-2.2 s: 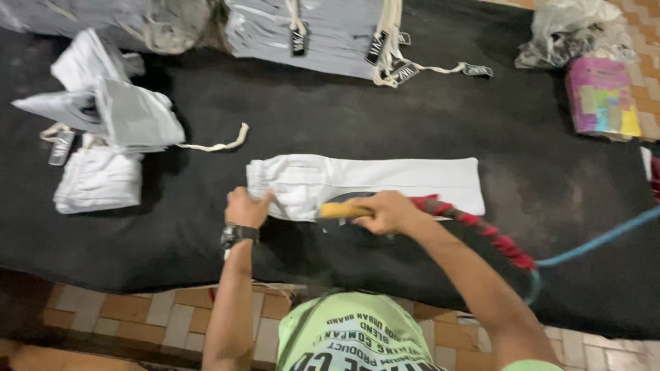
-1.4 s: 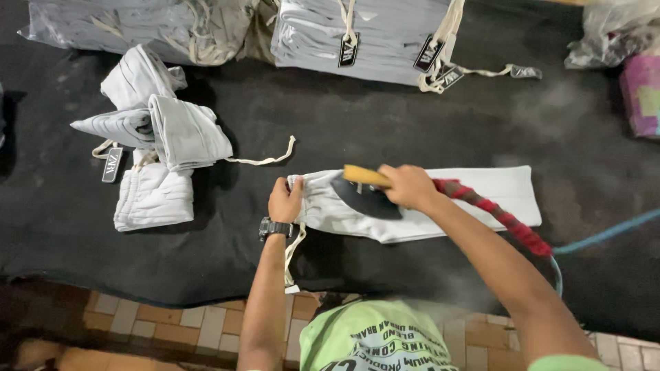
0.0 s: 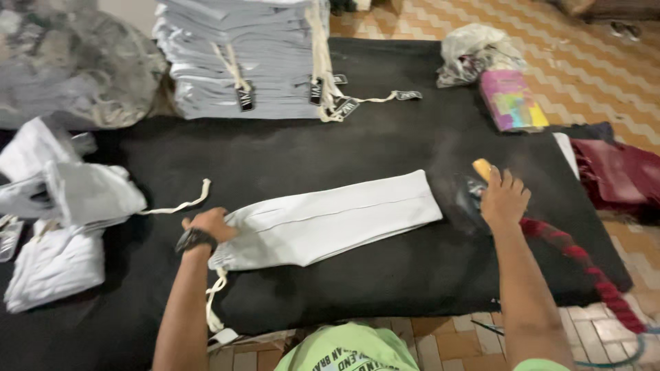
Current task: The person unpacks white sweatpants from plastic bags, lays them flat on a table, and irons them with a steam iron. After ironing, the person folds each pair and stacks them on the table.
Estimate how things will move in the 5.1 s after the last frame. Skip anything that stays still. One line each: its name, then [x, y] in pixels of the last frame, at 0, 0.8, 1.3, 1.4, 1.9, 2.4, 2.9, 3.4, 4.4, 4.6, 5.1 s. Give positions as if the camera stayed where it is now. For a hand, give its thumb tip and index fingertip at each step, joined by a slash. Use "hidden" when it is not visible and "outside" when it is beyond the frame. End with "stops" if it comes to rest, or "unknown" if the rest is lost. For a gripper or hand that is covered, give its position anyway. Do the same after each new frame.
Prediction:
steam iron with wooden handle: [478, 196] [493, 196] [493, 196] [493, 196] [493, 196] [493, 196] [486, 202] [390, 201] [429, 201] [388, 220] [293, 236]
white sweatpants: [328, 223] [321, 216] [321, 224] [325, 221] [318, 221] [308, 233] [323, 228] [328, 222] [326, 228] [327, 224] [333, 219]
left hand: [232, 232]/[228, 211] [223, 259]/[225, 251] [322, 233]/[315, 221] [329, 231]/[322, 216] [352, 245]/[343, 212] [396, 236]/[386, 205] [362, 202]/[357, 190] [306, 187]/[302, 186] [236, 264]/[217, 269] [237, 262]/[213, 264] [239, 216]/[221, 216]
right hand: [479, 185]/[492, 161] [439, 207]/[426, 203] [417, 195]/[417, 193] [421, 184]/[422, 178] [405, 221]/[420, 181] [408, 235]/[413, 187] [494, 192]/[504, 186] [385, 193]/[387, 164] [431, 191]/[433, 165] [390, 216]/[383, 191] [295, 233]/[281, 211]

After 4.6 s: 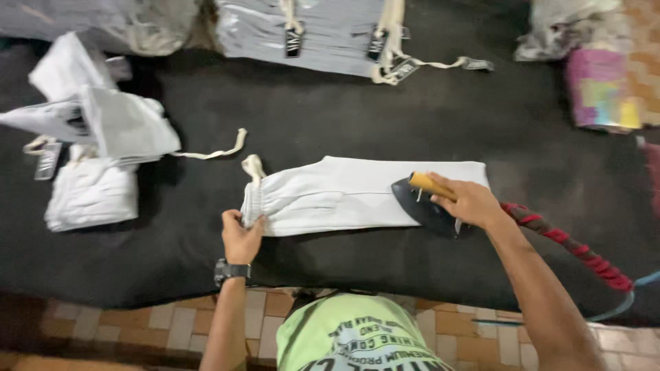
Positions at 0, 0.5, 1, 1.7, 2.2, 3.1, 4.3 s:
steam iron with wooden handle: [427, 202] [324, 203] [320, 206] [511, 185] [531, 173] stops
white sweatpants: [361, 194] [369, 191] [365, 192] [365, 192] [358, 194] [301, 190] [357, 152]
left hand: [266, 218]/[242, 215] [274, 173]/[255, 169] [280, 136]/[260, 123] [315, 206]/[300, 191] [401, 235]/[388, 202] [269, 207]/[241, 206] [284, 150]/[278, 124]
right hand: [432, 199]/[429, 171] [330, 201]/[319, 176] [328, 205]/[313, 177] [517, 178]/[534, 151] [451, 181]/[475, 171] [328, 199]/[344, 167] [409, 138]/[420, 119]

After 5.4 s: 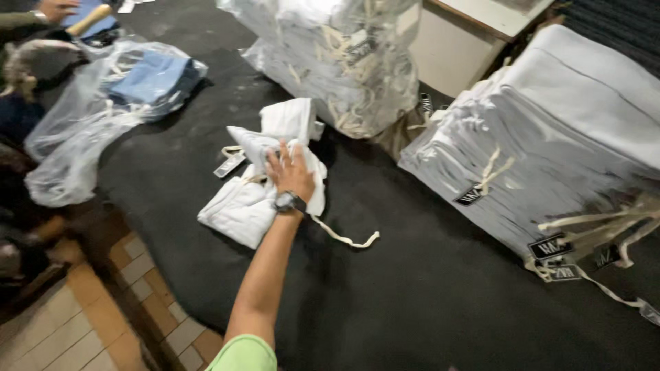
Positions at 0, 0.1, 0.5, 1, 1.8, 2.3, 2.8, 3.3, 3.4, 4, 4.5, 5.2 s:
white sweatpants: [305, 180] [302, 179] [323, 199] outside outside [418, 342] [424, 355] [431, 354] [424, 356] [442, 366] [429, 353] outside
left hand: [315, 168]/[297, 137] [299, 172]/[272, 145] [347, 215]/[346, 212] outside/[386, 348] outside [321, 289]/[324, 280] outside outside outside outside outside [448, 313]/[434, 301]
right hand: [444, 321]/[459, 313] [424, 326]/[436, 320] outside outside outside outside outside outside outside outside outside outside

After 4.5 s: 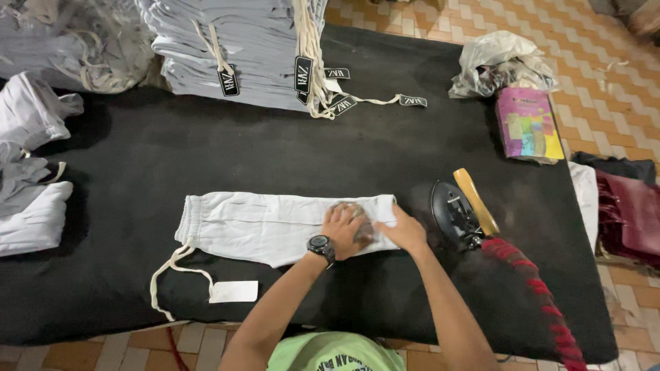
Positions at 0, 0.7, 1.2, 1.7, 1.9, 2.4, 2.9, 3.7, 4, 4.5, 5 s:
steam iron with wooden handle: [462, 212] [465, 226] [364, 222] [303, 210] [391, 217] [340, 236] [276, 241] [264, 256] [400, 215] [466, 224] [466, 224]
white sweatpants: [291, 227] [300, 226] [299, 227] [290, 228] [278, 227] [290, 223] [294, 226] [293, 224] [288, 228] [289, 225] [280, 193]
left hand: [370, 241]/[364, 214] [268, 185]/[258, 184] [225, 198]/[212, 197] [208, 197]/[195, 198] [215, 231]/[199, 224] [288, 261]/[284, 260] [199, 230]/[185, 232] [187, 242]/[170, 234] [200, 238]/[166, 218] [207, 223]/[214, 208] [174, 232]/[176, 225]
right hand: [379, 228]/[389, 205] [474, 226]/[485, 204] [387, 216]/[393, 190] [322, 203]/[327, 176] [401, 207]/[415, 181] [355, 233]/[350, 207] [297, 232]/[288, 207] [294, 260]/[267, 242] [409, 209]/[419, 184] [403, 198]/[403, 178] [408, 212]/[391, 202]

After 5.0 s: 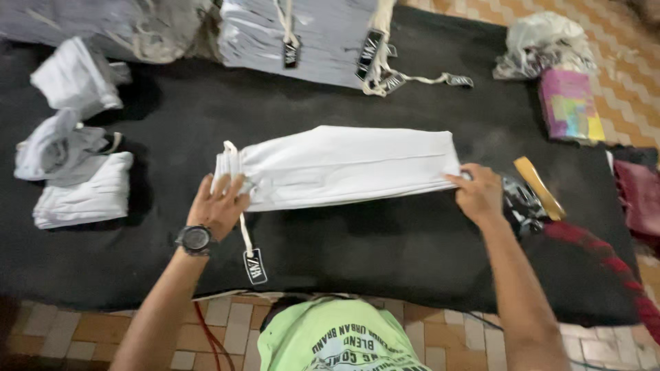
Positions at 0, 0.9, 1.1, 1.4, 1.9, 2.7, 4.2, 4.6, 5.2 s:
steam iron with wooden handle: [528, 199] [528, 199] [528, 199] [528, 199] [500, 192] [348, 182] [318, 187] [449, 196] [509, 188]
white sweatpants: [338, 168] [333, 204] [331, 206] [330, 207] [348, 203] [346, 209] [354, 201] [339, 202] [346, 197]
left hand: [240, 203]/[242, 196] [372, 220]/[366, 191] [396, 226]/[386, 190] [410, 232]/[408, 195] [335, 168]/[332, 167] [268, 197]/[262, 180] [247, 193]/[233, 186] [227, 236]/[213, 235] [348, 241]/[339, 227]
right hand: [462, 189]/[445, 178] [414, 212]/[438, 166] [418, 223]/[438, 173] [428, 212]/[437, 185] [501, 189]/[517, 189] [355, 178]/[364, 170] [326, 179]/[327, 171] [457, 191]/[469, 185] [432, 199]/[450, 194]

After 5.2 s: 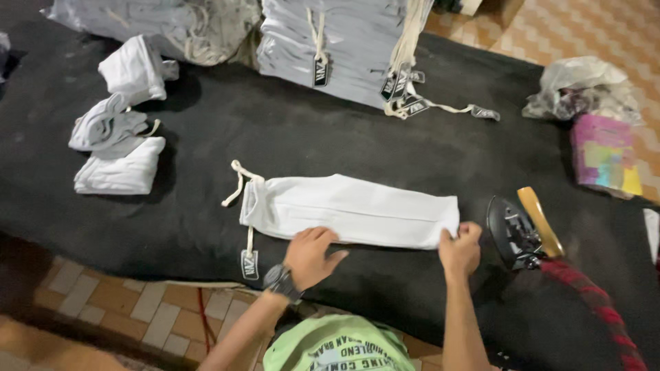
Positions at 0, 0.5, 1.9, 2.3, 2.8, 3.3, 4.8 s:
white sweatpants: [351, 211] [310, 209] [316, 172] [305, 115] stops
white sweatpants: [107, 126] [107, 126] [107, 126] [107, 126] [107, 126] [176, 143] [337, 216]
left hand: [344, 254]/[337, 239] [291, 214]/[276, 195] [268, 161]/[261, 156] [260, 99]/[247, 95] [202, 114]/[185, 96] [195, 165]/[187, 156] [270, 185]/[248, 164]
right hand: [440, 228]/[459, 226] [361, 240]/[375, 220] [369, 192]/[369, 188] [348, 150]/[349, 144] [337, 161]/[356, 148] [292, 210]/[289, 211] [421, 240]/[438, 232]

